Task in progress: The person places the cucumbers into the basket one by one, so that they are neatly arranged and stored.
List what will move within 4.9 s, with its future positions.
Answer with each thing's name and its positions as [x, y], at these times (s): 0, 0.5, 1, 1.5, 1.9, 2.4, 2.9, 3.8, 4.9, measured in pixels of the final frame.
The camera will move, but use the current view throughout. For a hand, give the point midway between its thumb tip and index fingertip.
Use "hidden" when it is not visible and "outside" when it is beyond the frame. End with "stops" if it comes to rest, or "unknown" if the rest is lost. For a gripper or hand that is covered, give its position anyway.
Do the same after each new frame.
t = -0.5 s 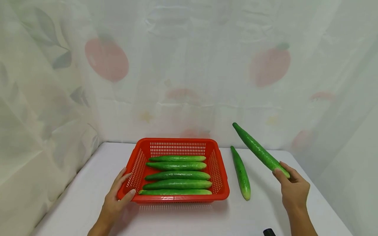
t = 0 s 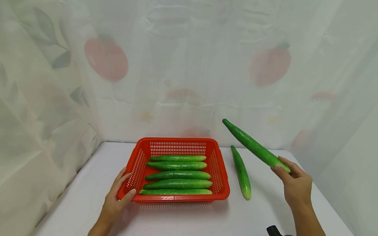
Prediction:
green cucumber: [255, 147] [242, 145] [225, 146] [205, 149] [194, 155] [185, 164] [181, 169] [177, 173] [178, 174]
right hand: [274, 162] [265, 158] [247, 156] [228, 156] [215, 159] [205, 162] [199, 165] [197, 164] [216, 158]

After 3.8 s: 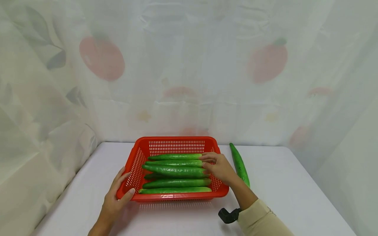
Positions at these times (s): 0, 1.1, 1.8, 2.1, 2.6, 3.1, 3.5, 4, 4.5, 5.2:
right hand: [197, 163] [215, 156] [237, 155] [247, 155] [254, 160] [251, 166] [249, 171] [246, 174] [242, 177] [239, 182]

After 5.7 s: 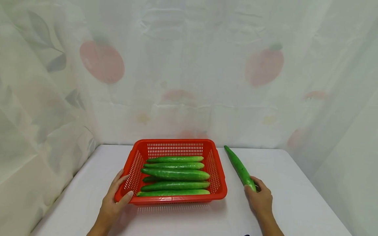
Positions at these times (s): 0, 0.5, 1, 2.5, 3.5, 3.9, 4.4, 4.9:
green cucumber: [242, 170] [243, 169] [246, 165] [221, 148] [191, 150] [185, 154] [179, 158] [178, 161]
right hand: [245, 182] [254, 181] [256, 178] [238, 159] [209, 154] [203, 154] [195, 156] [193, 157]

